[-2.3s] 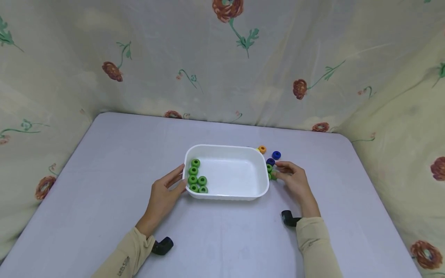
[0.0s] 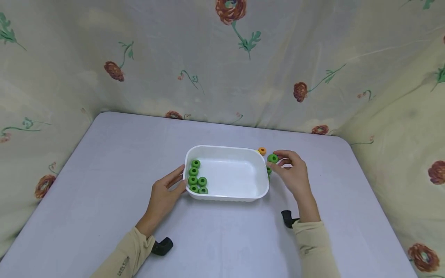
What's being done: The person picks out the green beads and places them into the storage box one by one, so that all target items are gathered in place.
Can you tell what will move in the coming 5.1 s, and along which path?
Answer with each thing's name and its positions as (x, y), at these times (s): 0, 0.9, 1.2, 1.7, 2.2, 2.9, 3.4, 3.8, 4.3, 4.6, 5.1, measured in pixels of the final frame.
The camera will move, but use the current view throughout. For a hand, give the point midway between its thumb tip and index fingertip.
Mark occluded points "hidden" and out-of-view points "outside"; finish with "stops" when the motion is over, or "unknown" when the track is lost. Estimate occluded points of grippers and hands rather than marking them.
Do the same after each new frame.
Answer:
green ring bead: (273, 159) (220, 166) (216, 168) (211, 169) (209, 170) (208, 172) (208, 172) (206, 173) stops
right hand: (272, 157) (224, 164) (219, 166) (214, 168) (213, 168) (212, 171) stops

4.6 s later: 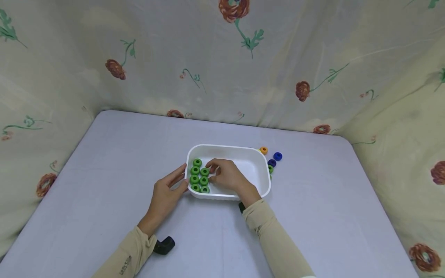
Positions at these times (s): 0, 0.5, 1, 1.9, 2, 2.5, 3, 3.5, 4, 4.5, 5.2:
right hand: (213, 172) (213, 172) (213, 172) (213, 172) (213, 172) (213, 172) (213, 171) (236, 158) (271, 159) (271, 169) (271, 174)

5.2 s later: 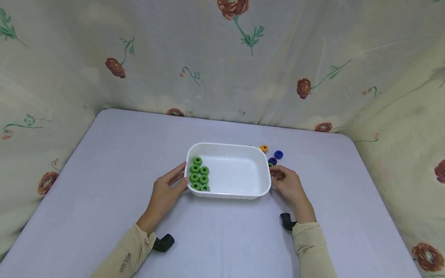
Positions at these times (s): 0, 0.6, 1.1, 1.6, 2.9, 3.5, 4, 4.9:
green ring bead: hidden hidden hidden (272, 176) (278, 168) (257, 161) (230, 159) (216, 159)
right hand: (272, 172) (271, 173) (271, 174) (272, 174) (278, 166) (259, 160) (233, 158) (221, 158)

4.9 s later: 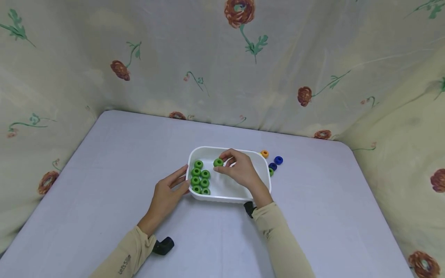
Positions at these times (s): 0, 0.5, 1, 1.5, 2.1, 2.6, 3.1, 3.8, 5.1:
green ring bead: (218, 163) (215, 164) (211, 166) (212, 165) (212, 167) (208, 166) stops
right hand: (222, 162) (219, 163) (216, 164) (216, 164) (217, 166) (217, 165) (216, 166) (218, 163) (272, 158)

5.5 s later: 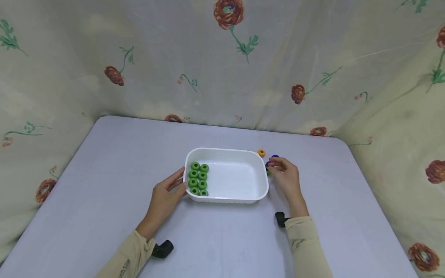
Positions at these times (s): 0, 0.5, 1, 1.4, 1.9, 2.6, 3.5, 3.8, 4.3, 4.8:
green ring bead: (268, 171) (268, 171) (268, 171) (268, 171) (267, 170) (268, 171) (270, 163) (265, 160) (229, 173) (216, 189)
right hand: (271, 162) (272, 166) (272, 168) (271, 168) (269, 168) (268, 169) (272, 161) (267, 159) (233, 172) (222, 188)

